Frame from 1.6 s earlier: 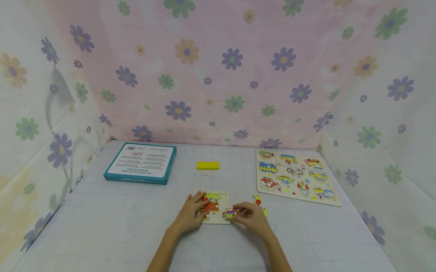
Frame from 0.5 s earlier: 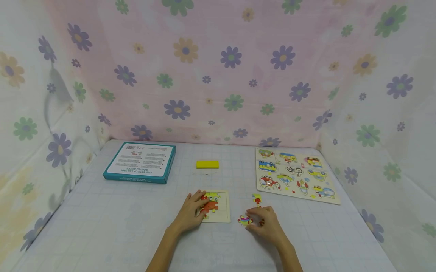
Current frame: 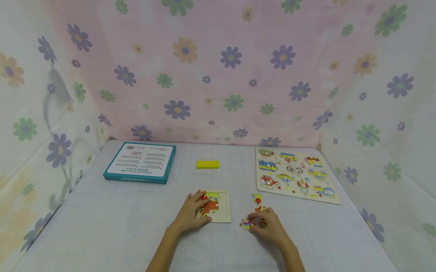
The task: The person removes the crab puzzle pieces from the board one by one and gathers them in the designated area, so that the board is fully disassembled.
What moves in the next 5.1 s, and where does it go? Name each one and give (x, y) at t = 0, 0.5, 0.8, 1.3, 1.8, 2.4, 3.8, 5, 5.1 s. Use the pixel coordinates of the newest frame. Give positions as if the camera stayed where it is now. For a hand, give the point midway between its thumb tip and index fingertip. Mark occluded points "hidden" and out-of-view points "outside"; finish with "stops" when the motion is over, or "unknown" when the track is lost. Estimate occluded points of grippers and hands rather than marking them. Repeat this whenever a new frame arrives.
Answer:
right hand: (252, 225) (252, 225) (248, 216) (228, 203) (217, 203) stops

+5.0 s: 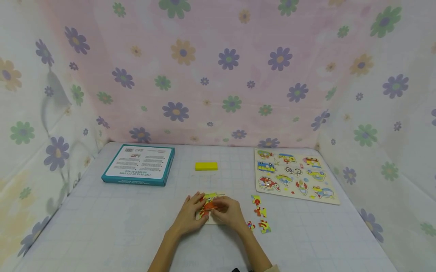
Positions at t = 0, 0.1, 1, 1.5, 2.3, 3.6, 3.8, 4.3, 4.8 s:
orange crab body puzzle piece: (211, 206) (210, 206) (211, 206) (210, 209) (236, 205) (245, 205) stops
right hand: (215, 207) (215, 208) (217, 206) (215, 210) (241, 203) (251, 204) (248, 200) (222, 197) (215, 201)

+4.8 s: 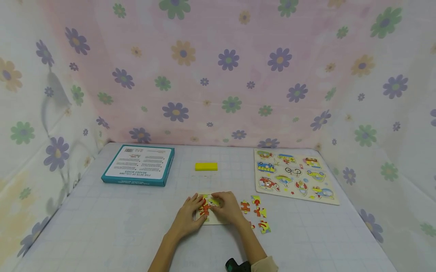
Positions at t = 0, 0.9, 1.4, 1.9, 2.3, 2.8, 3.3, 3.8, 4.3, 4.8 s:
crab eyes puzzle piece: (214, 202) (216, 202) (224, 198) (240, 192) stops
right hand: (215, 202) (215, 203) (226, 197) (242, 192) (244, 194) (245, 194) (244, 194) (230, 195) (209, 205) (207, 206)

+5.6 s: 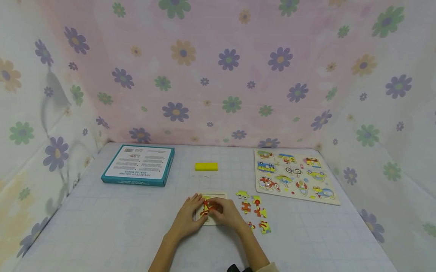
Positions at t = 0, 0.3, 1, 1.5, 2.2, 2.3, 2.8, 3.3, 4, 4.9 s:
square wooden puzzle board: (213, 209) (211, 209) (202, 209) stops
crab side puzzle piece: (211, 206) (213, 205) (207, 205) (223, 205) (225, 209) stops
red crab claw puzzle piece: (205, 201) (205, 201) (205, 201) (205, 201) (205, 201) (205, 201) (190, 202) (192, 202) (202, 199) (224, 197)
left hand: (209, 209) (211, 210) (200, 211) stops
right hand: (212, 208) (214, 205) (212, 207) (226, 206) (224, 203) (219, 201) (198, 204) (198, 204) (208, 199) (229, 197)

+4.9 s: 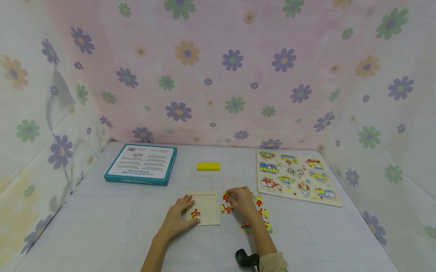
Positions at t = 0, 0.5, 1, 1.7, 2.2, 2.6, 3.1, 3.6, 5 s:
crab legs puzzle piece: (196, 214) (196, 214) (196, 214) (196, 215) (196, 215) (196, 214) (195, 206) (199, 205) (227, 224)
right hand: (231, 197) (222, 197) (210, 202) (200, 213) (199, 215) (200, 214) (198, 210) (202, 208) (231, 226)

